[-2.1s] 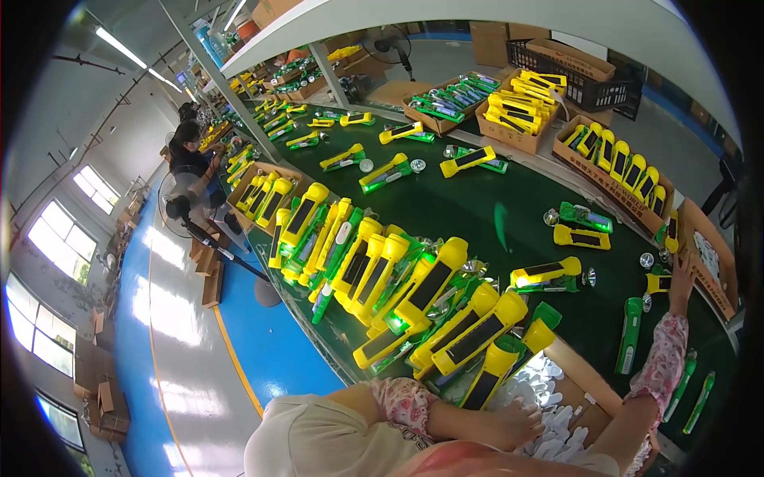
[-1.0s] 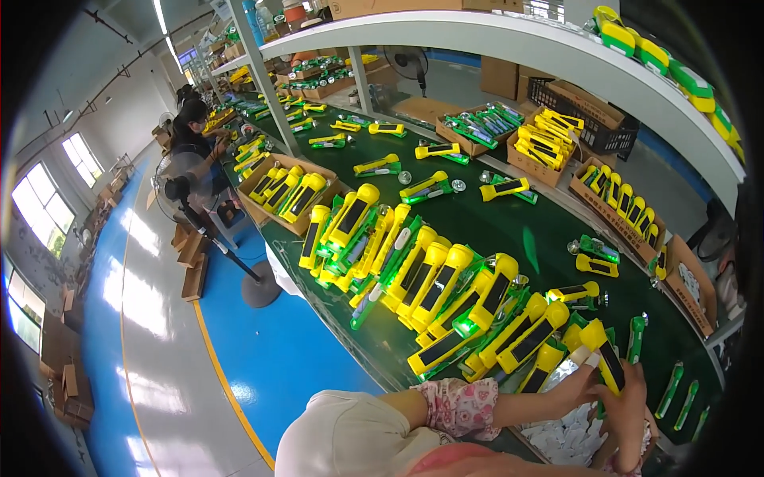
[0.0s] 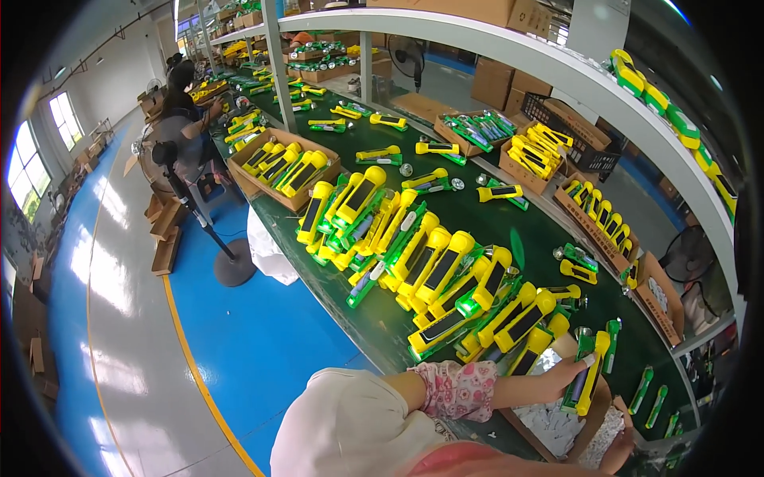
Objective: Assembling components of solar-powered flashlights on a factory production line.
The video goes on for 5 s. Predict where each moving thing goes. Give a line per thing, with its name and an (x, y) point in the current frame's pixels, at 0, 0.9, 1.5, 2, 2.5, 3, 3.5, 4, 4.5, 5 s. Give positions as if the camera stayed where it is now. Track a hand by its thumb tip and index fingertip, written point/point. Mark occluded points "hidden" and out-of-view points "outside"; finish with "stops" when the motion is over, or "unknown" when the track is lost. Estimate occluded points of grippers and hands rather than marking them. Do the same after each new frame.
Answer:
yellow and green solar flashlight: (586, 371) (581, 357) (585, 361) (602, 368) (602, 350) (583, 345) (582, 345) (578, 361) (576, 361) (585, 361)
white oval plastic cover: hidden hidden (578, 408) (612, 374) (597, 356) hidden hidden hidden hidden hidden
left hand: (594, 355)/(594, 364) (590, 339)/(594, 344) (586, 335)/(600, 345) (602, 355)/(609, 354) (597, 343)/(604, 343) (581, 327)/(587, 330) (580, 333)/(586, 333) (595, 340)/(593, 329) (590, 355)/(589, 360) (597, 342)/(596, 356)
right hand: (622, 432)/(629, 428) (607, 434)/(610, 430) (577, 406)/(579, 407) (615, 376)/(621, 367) (612, 371)/(639, 353) (597, 371)/(598, 357) (582, 373)/(601, 353) (574, 395)/(592, 371) (616, 430)/(625, 423) (598, 442)/(607, 435)

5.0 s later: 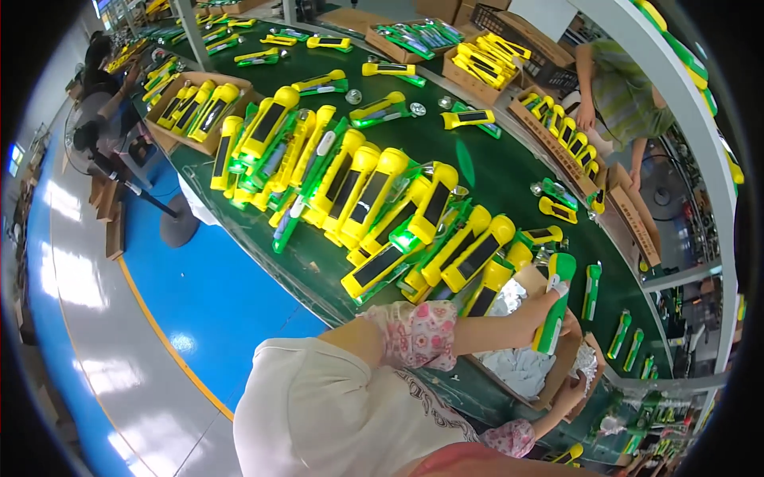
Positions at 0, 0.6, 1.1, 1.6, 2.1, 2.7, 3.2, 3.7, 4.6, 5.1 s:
yellow and green solar flashlight: (553, 304) (552, 312) (552, 322) (556, 323) (552, 316) (578, 285) (580, 279) (595, 273) (590, 293) (590, 293)
white oval plastic cover: hidden (538, 342) (533, 350) (531, 353) (524, 341) (568, 307) hidden hidden hidden hidden
left hand: (566, 283)/(565, 298) (558, 298)/(562, 305) (555, 320)/(563, 304) (552, 330)/(564, 307) (559, 302)/(559, 302) (544, 330)/(552, 301) (502, 380)/(520, 362) (437, 387)/(466, 361) (262, 334)/(261, 338) (247, 345)/(251, 351)
right hand: (570, 378)/(578, 371) (576, 369)/(581, 365) (564, 329)/(573, 323) (565, 328)/(586, 320) (530, 335)/(552, 316) (567, 316)/(583, 301) (568, 292)/(581, 288) (568, 283)/(586, 267) (239, 332)/(238, 317) (277, 222)/(285, 216)

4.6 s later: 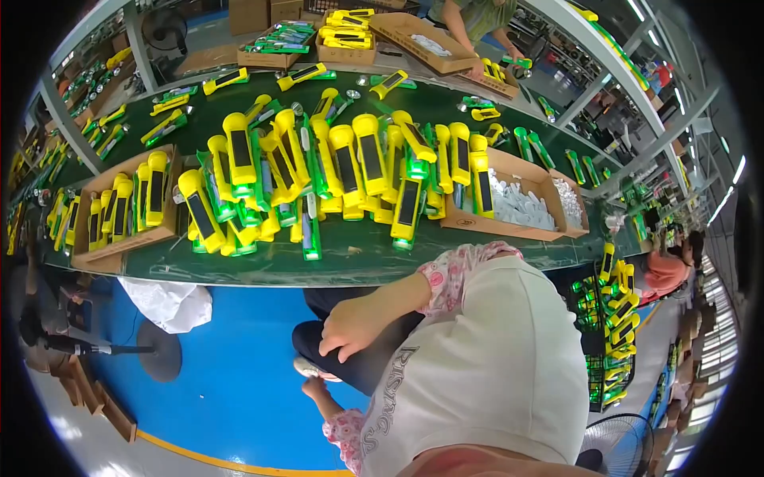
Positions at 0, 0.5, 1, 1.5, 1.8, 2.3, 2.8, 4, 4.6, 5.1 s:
large white plastic bag: (168, 304) (168, 304) (168, 304) (168, 304) (168, 304) (168, 304) (159, 294) outside (626, 278) (634, 217)
left hand: (323, 369)/(324, 374) (326, 386)/(333, 388) (234, 367)/(238, 372) (297, 402)/(293, 401) (271, 396)/(267, 394) (275, 457)/(275, 456) outside outside unknown
right hand: (346, 354)/(330, 345) (329, 215)/(325, 210) (430, 372)/(424, 369) (526, 305)/(521, 301) (447, 263)/(443, 259) (199, 317)/(200, 290) (160, 312)/(163, 302) outside (564, 398)/(570, 389) (686, 293)/(688, 293)

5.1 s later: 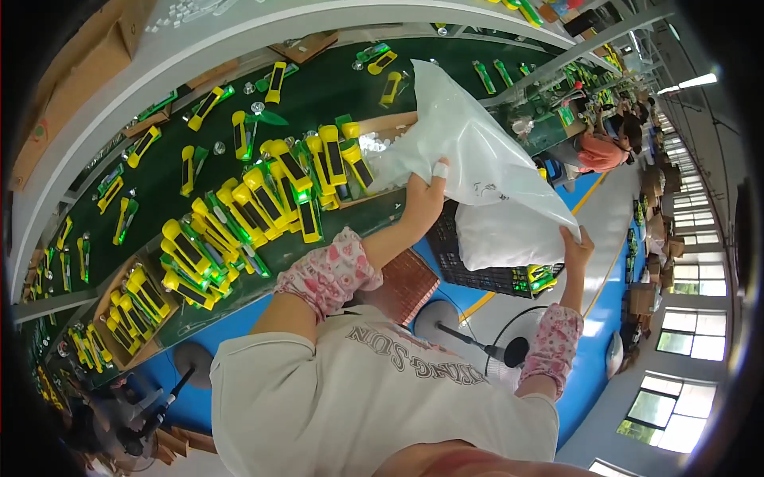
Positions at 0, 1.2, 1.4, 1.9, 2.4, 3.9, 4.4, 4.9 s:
large white plastic bag: (489, 179) (487, 155) (496, 158) (493, 167) (472, 177) (441, 201) (450, 193) (450, 206)
left hand: (447, 165)/(446, 160) (468, 202)/(492, 212) (486, 212)/(506, 221) (483, 236)/(495, 232) (419, 200)/(418, 201) (411, 209)/(419, 209) (396, 186)/(404, 183) (395, 200)/(399, 194)
right hand: (564, 229)/(569, 226) (572, 146)/(578, 144) (576, 135)/(582, 134) (588, 172)/(591, 165) (550, 237)/(553, 228) (459, 177)/(459, 174) (463, 174)/(461, 170) (468, 198)/(464, 193)

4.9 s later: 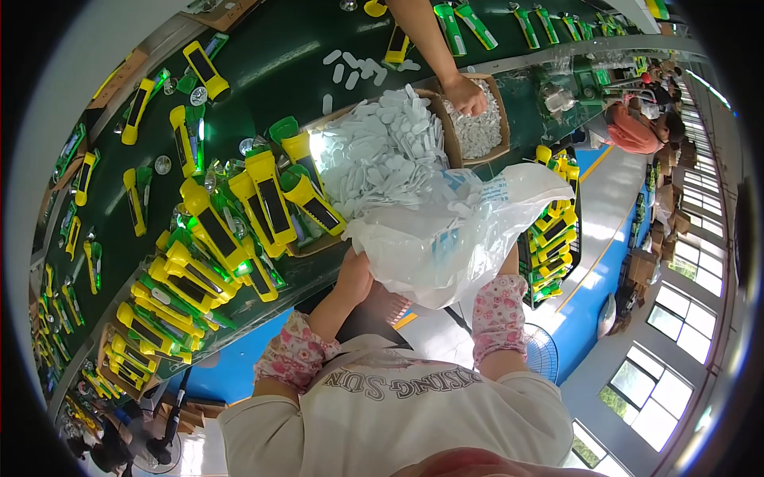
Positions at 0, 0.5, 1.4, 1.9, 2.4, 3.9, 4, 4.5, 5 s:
large white plastic bag: (451, 236) (452, 242) (453, 264) (432, 268) (425, 261) (429, 254) (426, 257) (424, 263) (431, 262)
handful of white plastic covers: (359, 69) (359, 69) (359, 69) (372, 75) hidden (349, 95) (352, 95) (339, 69) (365, 165)
left hand: (372, 245)/(379, 231) (377, 253)/(380, 229) (333, 172)/(348, 142) (360, 92)/(375, 62) (414, 73)/(425, 65) (346, 99)/(360, 89) (349, 97)/(361, 89) (339, 70)/(351, 60) (373, 165)/(394, 150)
right hand: (477, 237)/(473, 224) (479, 248)/(472, 235) (502, 277)/(497, 263) (499, 254)/(501, 245) (494, 260)/(492, 245) (512, 250)/(502, 233) (510, 252)/(501, 236) (506, 266)/(500, 254) (505, 267)/(500, 259)

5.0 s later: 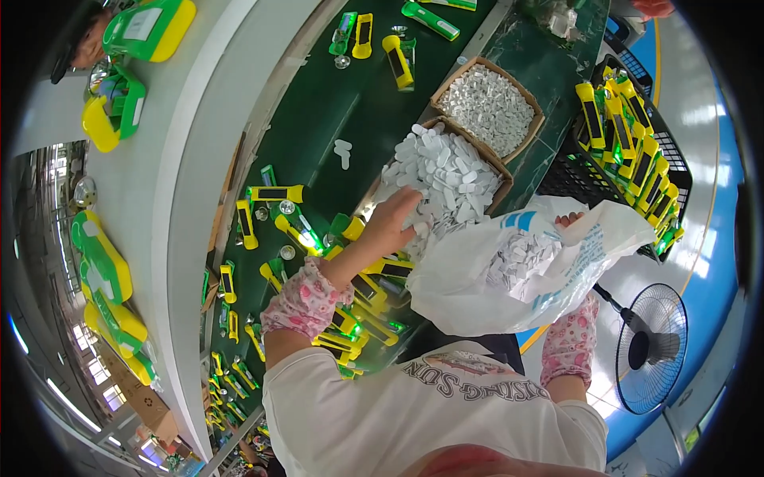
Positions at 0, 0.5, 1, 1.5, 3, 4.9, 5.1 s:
large white plastic bag: (519, 266) (522, 276) (522, 274) (517, 279) (423, 427) (338, 377) (330, 367)
left hand: (414, 218)/(421, 198) (388, 194)/(397, 179) (341, 162)/(345, 141) (347, 157)/(345, 152) (423, 435)/(412, 432) (337, 367)/(335, 366) (338, 356)/(333, 355)
right hand: (596, 241)/(587, 236) (589, 234)/(577, 225) (592, 239)/(577, 220) (595, 247)/(580, 229) (423, 420)/(413, 416) (349, 312)/(354, 310) (350, 303)/(353, 301)

